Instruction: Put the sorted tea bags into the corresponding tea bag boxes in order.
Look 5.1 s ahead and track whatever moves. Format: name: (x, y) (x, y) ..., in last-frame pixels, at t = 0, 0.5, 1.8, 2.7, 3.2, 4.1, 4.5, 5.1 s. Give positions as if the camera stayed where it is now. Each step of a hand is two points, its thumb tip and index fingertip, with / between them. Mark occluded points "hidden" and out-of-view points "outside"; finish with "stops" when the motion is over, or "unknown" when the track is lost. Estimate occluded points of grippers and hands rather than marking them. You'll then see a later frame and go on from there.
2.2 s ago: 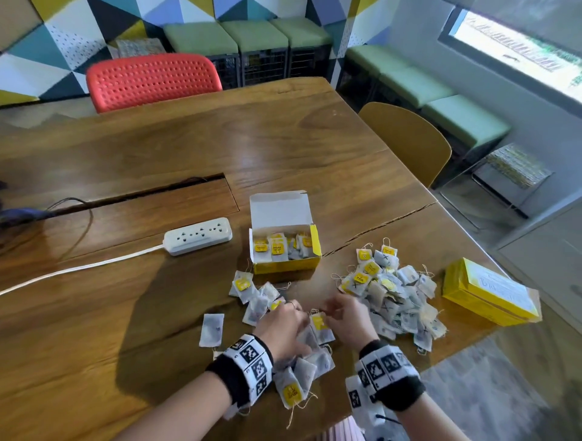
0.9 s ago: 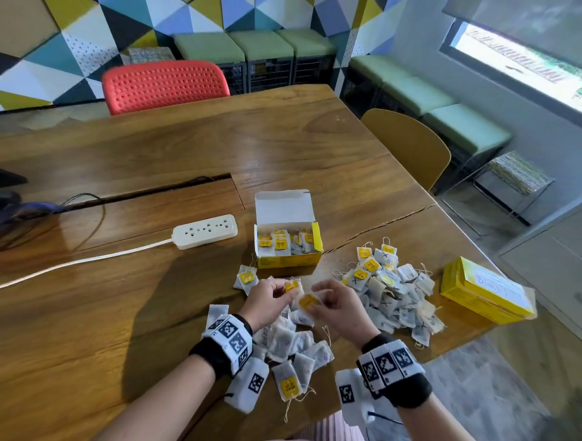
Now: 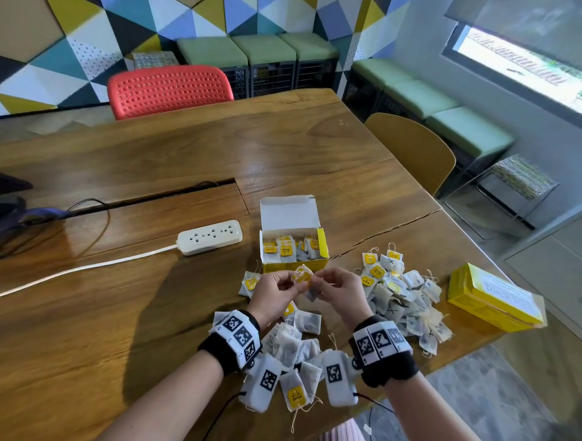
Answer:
tea bag with yellow tag: (304, 278) (303, 245) stops
tea bag with yellow tag: (308, 322) (308, 322) (308, 322) (306, 308) (308, 316) (296, 290) (296, 293) (273, 282)
tea bag with yellow tag: (251, 285) (251, 285) (251, 285) (251, 285) (251, 285) (249, 283) (248, 283) (269, 277)
left hand: (308, 282)/(306, 277) (304, 243)/(292, 229) (302, 257)/(304, 242) (286, 310)/(286, 296) (292, 308)/(287, 298) (276, 279)/(278, 281) (254, 287)/(244, 271) (260, 269)/(261, 269)
right hand: (313, 279)/(314, 280) (315, 241)/(330, 236) (328, 262)/(331, 254) (313, 316)/(311, 309) (309, 319)/(316, 312) (300, 291)/(306, 286) (297, 294)/(298, 287) (273, 285)/(273, 271)

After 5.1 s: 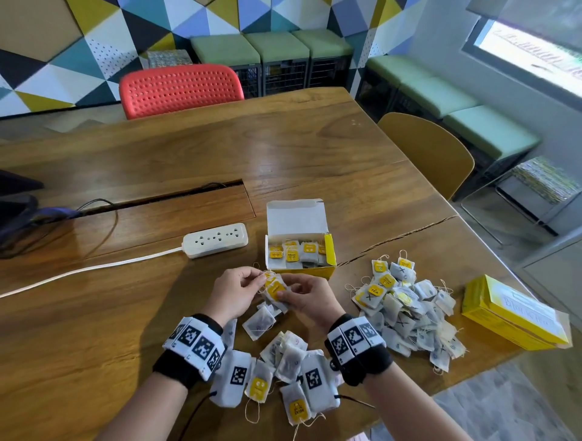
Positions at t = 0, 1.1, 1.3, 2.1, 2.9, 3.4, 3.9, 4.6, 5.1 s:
tea bag with yellow tag: (273, 285) (277, 248) (277, 247) (280, 254) stops
tea bag with yellow tag: (259, 323) (259, 323) (259, 323) (259, 323) (259, 323) (259, 323) (267, 316) (238, 306) (246, 307)
tea bag with yellow tag: (276, 304) (276, 304) (276, 304) (276, 304) (276, 304) (276, 304) (283, 309) (281, 318) (275, 291)
left hand: (264, 276)/(266, 276) (270, 254)/(265, 248) (269, 255)/(266, 250) (264, 259)/(259, 250) (261, 260)/(262, 251) (263, 300)/(264, 292) (258, 317)/(261, 304) (246, 297)/(250, 292) (252, 293)/(258, 296)
right hand: (277, 293)/(277, 278) (279, 240)/(284, 247) (281, 240)/(284, 250) (279, 257)/(277, 241) (275, 254)/(274, 248) (284, 261)/(283, 253) (283, 311)/(273, 302) (280, 321)/(279, 314) (275, 294)/(275, 287)

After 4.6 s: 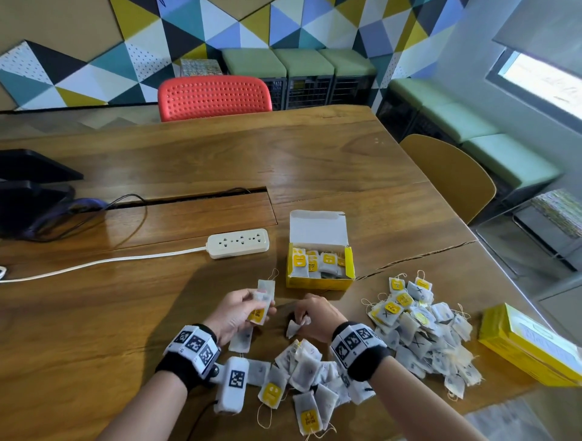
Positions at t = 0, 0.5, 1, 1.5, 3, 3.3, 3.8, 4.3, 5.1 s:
tea bag with yellow tag: (297, 326) (295, 298) (279, 302) (283, 301) (312, 259) stops
tea bag with yellow tag: (266, 287) (266, 287) (266, 287) (266, 287) (266, 287) (266, 287) (266, 288) (261, 304) (268, 332)
tea bag with yellow tag: hidden hidden hidden hidden (307, 351) (307, 351) (307, 351) (311, 347) (305, 317)
left hand: (266, 301)/(271, 297) (272, 298)/(277, 301) (277, 303)/(282, 301) (273, 309)/(282, 294) (287, 284)/(287, 276) (260, 292)/(264, 285) (269, 292)/(264, 284) (260, 293)/(269, 298) (290, 312)/(294, 315)
right hand: (296, 329)/(296, 322) (295, 301)/(297, 294) (289, 295)/(288, 283) (285, 297)/(285, 288) (320, 251)/(321, 249) (309, 258)/(308, 257) (298, 329)/(296, 318) (305, 357)/(305, 343) (295, 322)/(295, 315)

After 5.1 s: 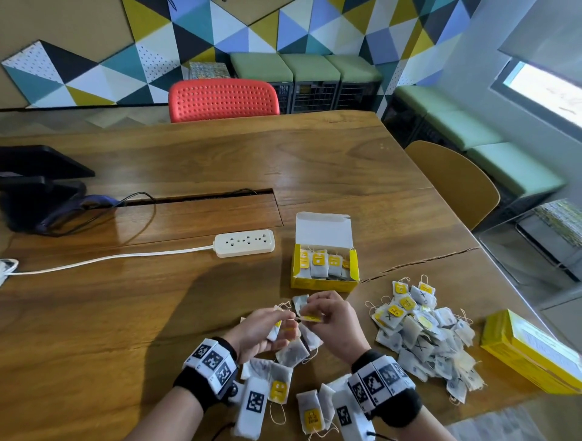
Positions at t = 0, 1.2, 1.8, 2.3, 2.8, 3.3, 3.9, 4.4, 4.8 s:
tea bag with yellow tag: (275, 329) (265, 312) (267, 317) (265, 312) hidden hidden hidden hidden hidden
tea bag with yellow tag: (310, 316) (291, 335) (273, 339) (272, 327) (274, 319) (245, 315) (240, 300) (242, 286) hidden
tea bag with yellow tag: hidden hidden hidden (292, 332) (290, 329) (288, 326) (278, 310) (258, 291) (255, 290)
left hand: (295, 311)/(299, 315) (274, 292)/(286, 309) (278, 304)/(294, 317) (277, 302)/(293, 309) (274, 287)/(299, 307) (255, 315)/(271, 307) (244, 289)/(256, 277) (241, 273)/(251, 255) (241, 269)/(254, 251)
right hand: (300, 321)/(300, 314) (290, 333)/(280, 322) (278, 330)/(270, 313) (271, 318)/(268, 300) (272, 306)/(276, 295) (289, 319)/(294, 314) (278, 301)/(281, 303) (259, 297)/(264, 302) (249, 303)/(265, 304)

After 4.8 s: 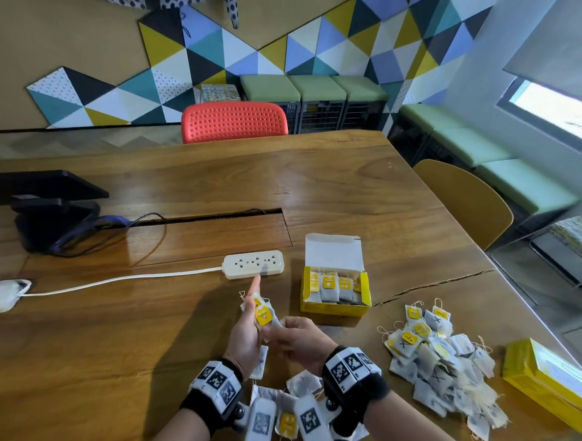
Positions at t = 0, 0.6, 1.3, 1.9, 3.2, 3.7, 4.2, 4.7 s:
tea bag with yellow tag: (265, 316) (271, 314) (273, 301) (294, 288) (356, 289) stops
left hand: (251, 293)/(263, 275) (259, 292)/(280, 279) (285, 306)/(285, 289) (292, 287)/(292, 278) (359, 279)/(351, 276) (357, 295)/(353, 292) (362, 298)/(360, 298) (304, 336)/(310, 330)
right hand: (258, 330)/(275, 331) (262, 334)/(270, 317) (269, 320)/(275, 309) (299, 305)/(304, 289) (370, 298)/(373, 293) (369, 295)/(372, 288) (368, 296)/(369, 288) (361, 321)/(365, 317)

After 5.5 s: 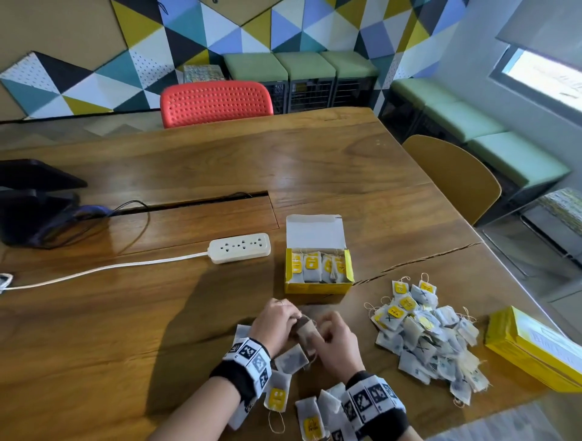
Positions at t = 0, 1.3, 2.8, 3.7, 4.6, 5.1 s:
tea bag with yellow tag: (306, 333) (283, 321) (328, 263) (328, 268) stops
tea bag with yellow tag: (291, 360) (291, 360) (291, 360) (296, 353) (279, 344) (270, 329)
tea bag with yellow tag: (335, 394) (335, 394) (335, 394) (340, 391) (312, 350) (289, 325)
left hand: (295, 316)/(302, 316) (278, 307)/(286, 311) (307, 300)/(311, 285) (304, 363)/(299, 340) (282, 348)/(291, 339) (285, 335)/(287, 328)
right hand: (309, 331)/(317, 327) (286, 315)/(286, 314) (326, 262)/(326, 255) (334, 407)/(329, 371) (316, 351)/(317, 342) (303, 334)/(301, 320)

